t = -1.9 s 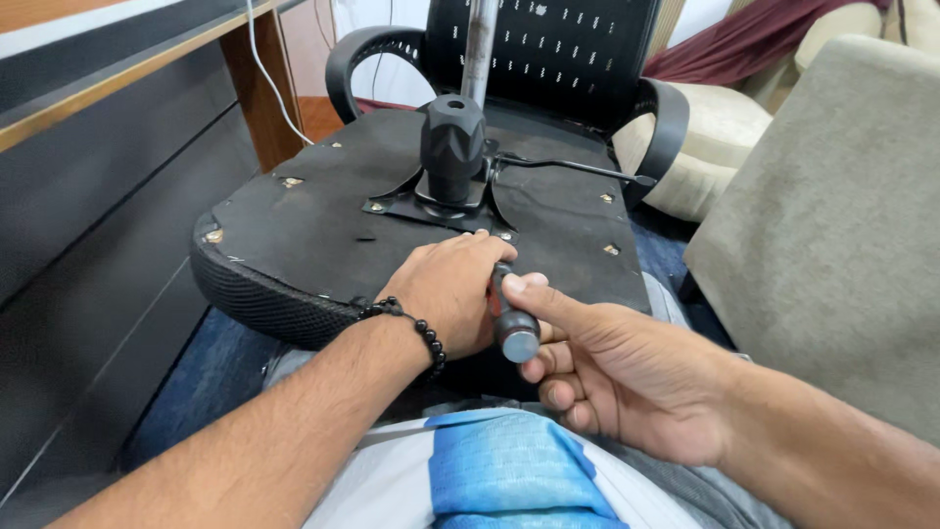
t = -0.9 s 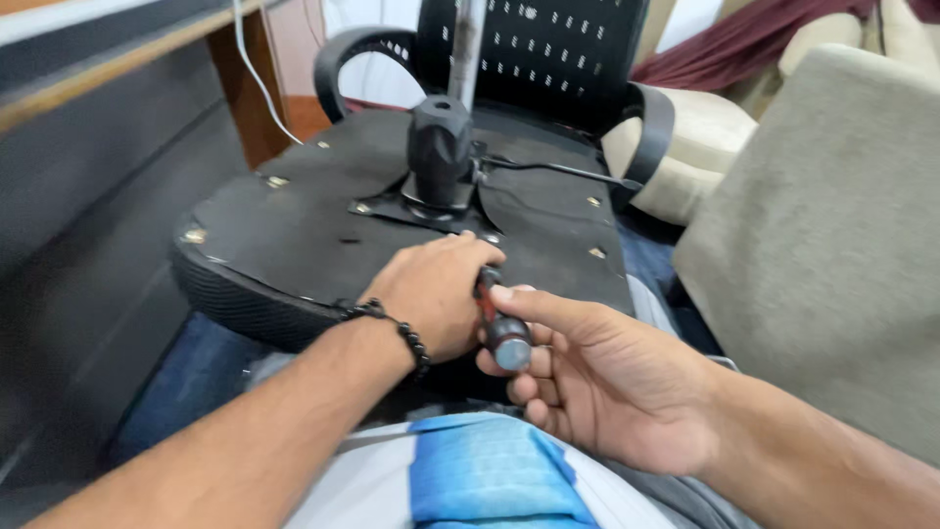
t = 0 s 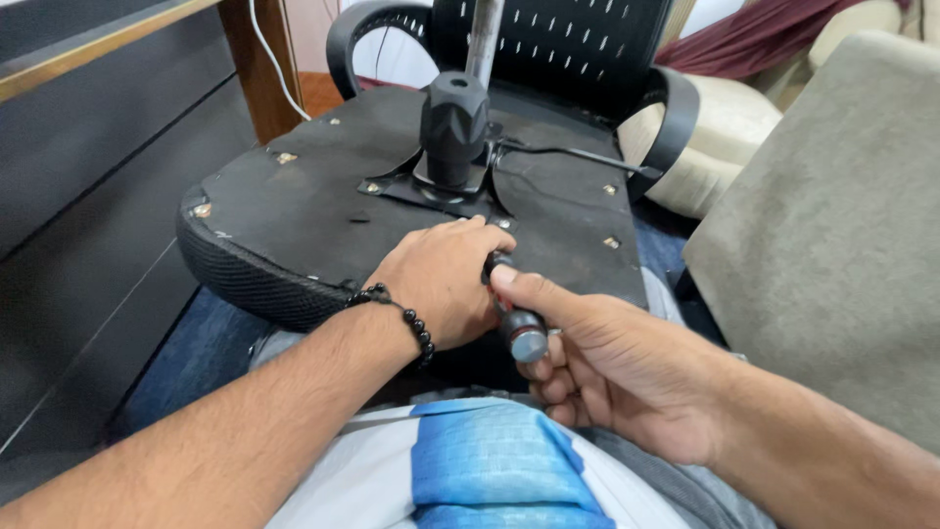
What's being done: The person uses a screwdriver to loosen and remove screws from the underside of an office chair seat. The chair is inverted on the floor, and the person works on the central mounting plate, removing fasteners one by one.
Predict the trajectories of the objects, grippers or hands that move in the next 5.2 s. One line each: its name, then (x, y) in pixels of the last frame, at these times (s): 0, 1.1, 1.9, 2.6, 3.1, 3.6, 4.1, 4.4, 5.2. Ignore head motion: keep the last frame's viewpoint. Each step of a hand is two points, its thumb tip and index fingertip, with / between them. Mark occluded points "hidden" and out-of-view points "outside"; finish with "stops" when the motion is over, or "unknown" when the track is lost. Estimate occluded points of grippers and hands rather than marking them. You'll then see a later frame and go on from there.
red and black screwdriver: (511, 300) (546, 283) (495, 280) (503, 289) (490, 284) (498, 291) (515, 281) (514, 285) (502, 289)
left hand: (504, 293)/(505, 245) (514, 289)/(493, 237) (529, 279)/(488, 229) (489, 304)/(493, 224) (472, 290)/(495, 230) (494, 295)/(497, 229) (498, 296)/(501, 234) (497, 292)/(513, 225) (504, 302)/(512, 244)
right hand: (507, 272)/(547, 350) (559, 269)/(514, 294) (495, 321)/(503, 353) (506, 370)/(457, 307) (471, 362)/(505, 282) (499, 367)/(471, 273) (490, 324)/(541, 279) (490, 330)/(493, 250) (486, 344)/(508, 250)

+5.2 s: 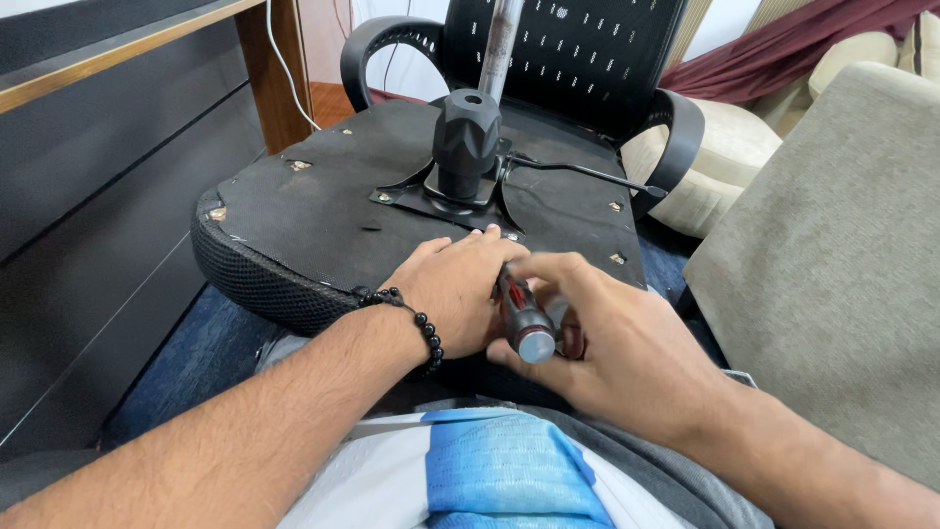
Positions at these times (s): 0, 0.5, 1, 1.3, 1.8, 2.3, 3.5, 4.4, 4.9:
red and black screwdriver: (519, 303) (524, 312) (524, 307) (523, 311) (513, 301) (512, 302) (520, 311) (548, 291) (525, 296)
left hand: (518, 316)/(526, 258) (517, 312)/(516, 252) (515, 330)/(516, 247) (524, 322)/(516, 247) (508, 330)/(514, 244) (520, 319)/(516, 252) (523, 310)/(520, 256) (520, 298)/(515, 273) (494, 305)/(515, 253)
right hand: (501, 357)/(525, 265) (503, 362)/(510, 285) (527, 392)/(499, 320) (492, 387)/(533, 310) (514, 385)/(509, 325) (515, 384)/(499, 306) (512, 353)/(521, 299) (531, 344)/(539, 256) (537, 376)/(497, 289)

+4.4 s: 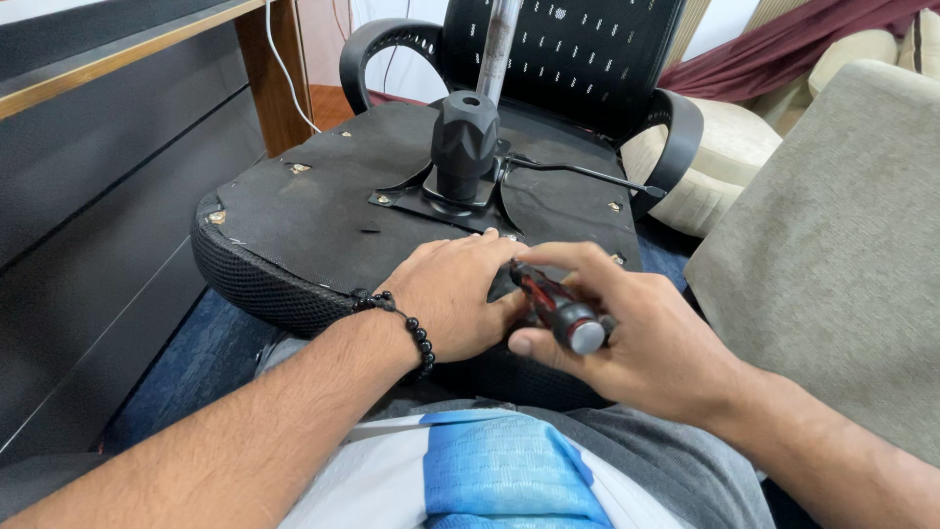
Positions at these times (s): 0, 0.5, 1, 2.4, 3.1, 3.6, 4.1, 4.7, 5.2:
red and black screwdriver: (545, 297) (521, 302) (518, 307) (507, 319) (524, 275) (553, 249) (560, 241) (535, 277) (528, 272)
left hand: (518, 304)/(513, 279) (492, 311)/(512, 259) (506, 310)/(509, 266) (506, 363)/(533, 295) (508, 273)/(491, 257) (519, 265)/(507, 257) (554, 266)/(534, 247) (509, 272)/(513, 235) (507, 260)/(512, 241)
right hand: (528, 349)/(536, 262) (533, 381)/(494, 296) (526, 394)/(510, 294) (503, 370)/(496, 299) (529, 319)/(558, 273) (576, 246)/(604, 299) (586, 265)/(609, 241) (544, 324)/(570, 295) (544, 274)/(523, 299)

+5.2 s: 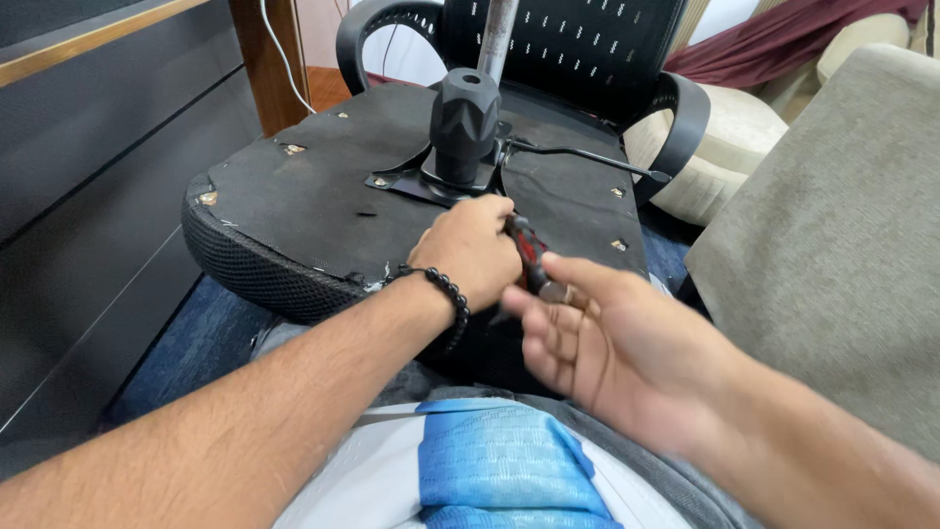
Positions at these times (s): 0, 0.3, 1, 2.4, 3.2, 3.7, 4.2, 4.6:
red and black screwdriver: (530, 254) (531, 252) (516, 231) (500, 247) stops
left hand: (509, 243)/(514, 224) (509, 200)/(509, 229) (523, 192)/(518, 223) (492, 213)/(505, 227) (493, 211)/(504, 230) (502, 214)/(507, 229) stops
right hand: (548, 256)/(526, 281) (526, 234)/(514, 253) (539, 228)/(522, 244) (508, 305)/(499, 245) (509, 304)/(489, 248) (505, 300)/(485, 250) stops

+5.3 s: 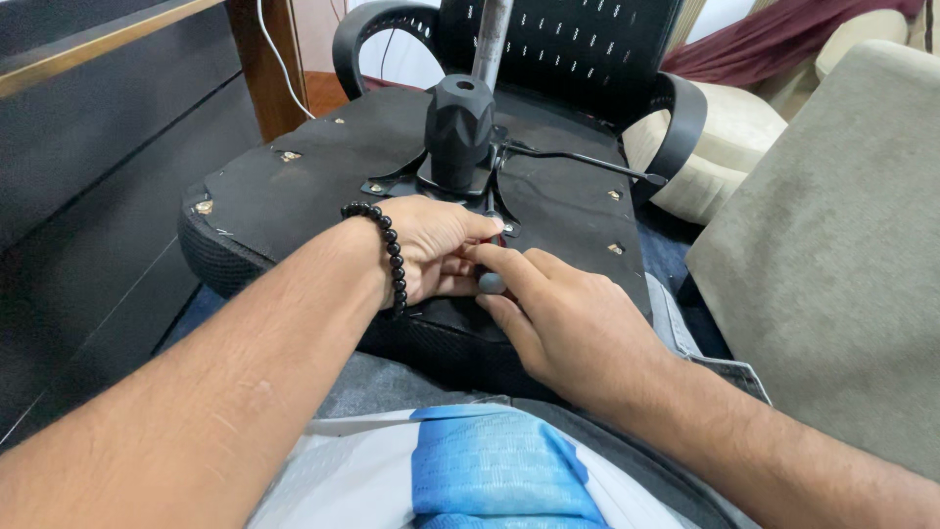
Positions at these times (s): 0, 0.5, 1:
left hand: (505, 221)/(503, 238) (504, 230)/(494, 252) (507, 229)/(491, 265)
right hand: (487, 310)/(474, 250) (472, 300)/(485, 260) (474, 288)/(493, 249)

